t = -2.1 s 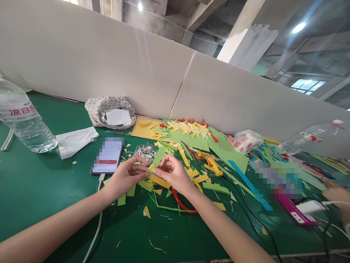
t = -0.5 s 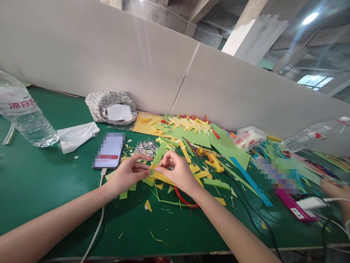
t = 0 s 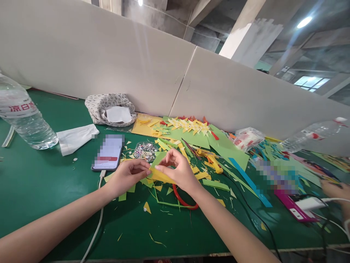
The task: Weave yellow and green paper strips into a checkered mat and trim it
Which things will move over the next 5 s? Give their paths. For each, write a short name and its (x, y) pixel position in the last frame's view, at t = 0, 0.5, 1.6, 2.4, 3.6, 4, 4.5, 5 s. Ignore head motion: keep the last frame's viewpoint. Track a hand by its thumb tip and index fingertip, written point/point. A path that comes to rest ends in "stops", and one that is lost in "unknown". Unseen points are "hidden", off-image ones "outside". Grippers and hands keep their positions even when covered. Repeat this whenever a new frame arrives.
woven yellow and green paper piece: (159, 174) (155, 162) (152, 153) (158, 169) (159, 179) stops
folded yellow paper strip: hidden hidden hidden (176, 147) (169, 168) (167, 163) (170, 149) (167, 150)
left hand: (152, 171)/(151, 169) (145, 159)/(141, 155) (141, 154)/(138, 151) (149, 164)/(144, 159) (152, 171)/(149, 167) (151, 169)/(148, 167) (152, 171)/(150, 169) (152, 172)/(150, 169)
right hand: (157, 167)/(168, 163) (164, 207)/(169, 200) (174, 170)/(175, 170) (182, 149)/(181, 148) (156, 171)/(157, 171) (172, 165)/(177, 168) (174, 151)/(174, 153) (172, 152)/(173, 155)

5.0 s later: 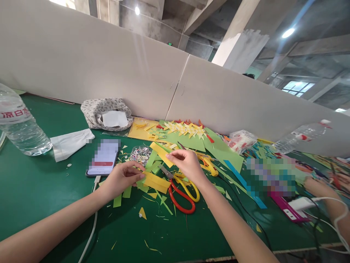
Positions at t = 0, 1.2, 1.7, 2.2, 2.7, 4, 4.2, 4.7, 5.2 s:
woven yellow and green paper piece: (154, 182) (156, 185) (156, 185) (156, 185) (151, 183) (156, 193) (157, 184) (155, 190) (152, 178)
folded yellow paper strip: (162, 154) (161, 184) (161, 184) (159, 176) (157, 172) (160, 190) (162, 181) (158, 188) (155, 167)
left hand: (147, 176)/(145, 173) (148, 178)/(144, 172) (148, 176)/(146, 175) (148, 177)/(147, 177) (144, 169)/(142, 170) (149, 179)/(148, 181) (148, 173)/(148, 170) (149, 180)/(147, 176) (145, 172)/(141, 171)
right hand: (167, 155)/(168, 159) (152, 173)/(153, 175) (152, 175)/(153, 175) (149, 178)/(153, 182) (154, 178)/(160, 180) (147, 178)/(151, 177) (153, 168)/(153, 166) (148, 172)/(150, 173) (161, 160)/(161, 161)

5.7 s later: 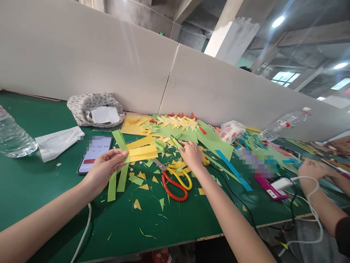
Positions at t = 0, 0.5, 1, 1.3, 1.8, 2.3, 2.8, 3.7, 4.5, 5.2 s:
woven yellow and green paper piece: (139, 151) (139, 151) (136, 150) (136, 150) (138, 153) (135, 148) (130, 143) (149, 185) (147, 186) (146, 190)
folded yellow paper strip: (140, 142) (141, 142) (136, 140) (137, 140) (140, 142) (135, 138) (131, 133) hidden hidden hidden
folded green paper strip: (178, 144) (159, 166) (162, 171) (161, 170) (161, 170) (158, 164) hidden hidden (157, 163) (157, 163)
left hand: (127, 153)/(123, 155) (127, 152)/(123, 154) (125, 150)/(121, 152) (124, 151)/(120, 152) (126, 153)/(123, 153) (123, 149)/(118, 150) (119, 144)/(113, 145) (143, 179)/(138, 176) (126, 168)/(132, 170) (135, 180)/(137, 180)
right hand: (180, 148)/(181, 146) (163, 158)/(165, 160) (154, 159)/(157, 152) (135, 185)/(128, 178) (137, 192)/(127, 181) (160, 160)/(154, 157) (158, 162)/(152, 162) (150, 170)/(155, 150) (142, 185)/(146, 179) (143, 175)/(150, 176)

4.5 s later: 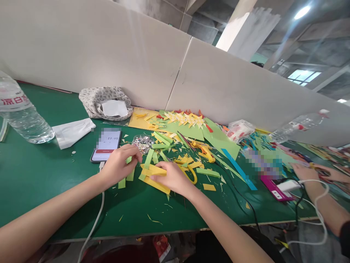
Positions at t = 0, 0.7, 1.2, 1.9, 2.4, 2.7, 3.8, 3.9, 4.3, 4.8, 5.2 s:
left hand: (136, 159)/(142, 161) (144, 171)/(145, 171) (144, 172)/(144, 172) (144, 164)/(146, 163) (142, 158)/(147, 150) (145, 161)/(142, 161) (148, 161)/(141, 163) (147, 160)/(139, 162) (146, 156)/(137, 160) (145, 156)/(139, 159) (143, 153)/(135, 157)
right hand: (151, 176)/(154, 171) (151, 167)/(157, 168) (173, 150)/(174, 154) (171, 157)/(174, 159) (167, 161)/(159, 159) (165, 161)/(163, 157) (161, 173)/(168, 176) (160, 172)/(168, 176) (156, 178)/(153, 165) (161, 178)/(151, 170) (162, 181)/(152, 178)

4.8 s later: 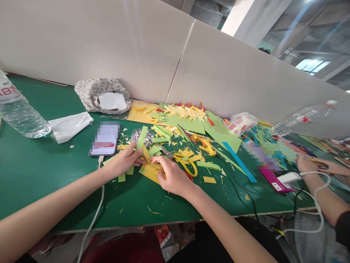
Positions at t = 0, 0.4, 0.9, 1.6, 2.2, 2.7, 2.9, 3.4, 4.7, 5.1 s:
long green paper strip: (142, 139) (140, 138) (149, 141) (147, 140) (146, 140) (126, 121) (137, 134) hidden hidden hidden
left hand: (145, 149)/(139, 152) (142, 147)/(134, 151) (144, 155)/(140, 158) (144, 154)/(140, 157) (144, 153)/(138, 156) (133, 134)/(130, 139) (134, 140)/(128, 127) (144, 170)/(145, 167) (143, 169)/(145, 166) (139, 169)/(146, 163)
right hand: (161, 172)/(151, 164) (162, 174)/(152, 171) (161, 174)/(153, 172) (163, 177)/(153, 177) (162, 178)/(156, 179) (157, 176)/(155, 176) (155, 176)/(159, 173) (157, 180)/(163, 175) (150, 185)/(148, 175) (158, 185)/(145, 173)

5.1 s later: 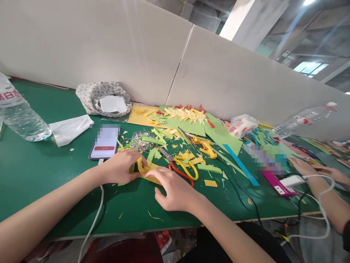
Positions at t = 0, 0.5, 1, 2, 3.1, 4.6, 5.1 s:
woven yellow and green paper piece: (150, 172) (143, 165) (146, 168) (147, 169) (156, 172) stops
long green paper strip: hidden hidden (141, 123) (144, 190) (144, 195) stops
left hand: (139, 172)/(146, 166) (131, 143)/(132, 139) (134, 141)/(133, 143) (132, 146)/(134, 144) (148, 174)/(153, 171) (142, 176)/(146, 171) (145, 172)/(149, 173)
right hand: (158, 189)/(145, 177) (154, 191)/(144, 185) (154, 173)/(152, 163) (151, 163)/(159, 150) (162, 172)/(159, 173) (154, 180)/(156, 177) (154, 181)/(158, 177)

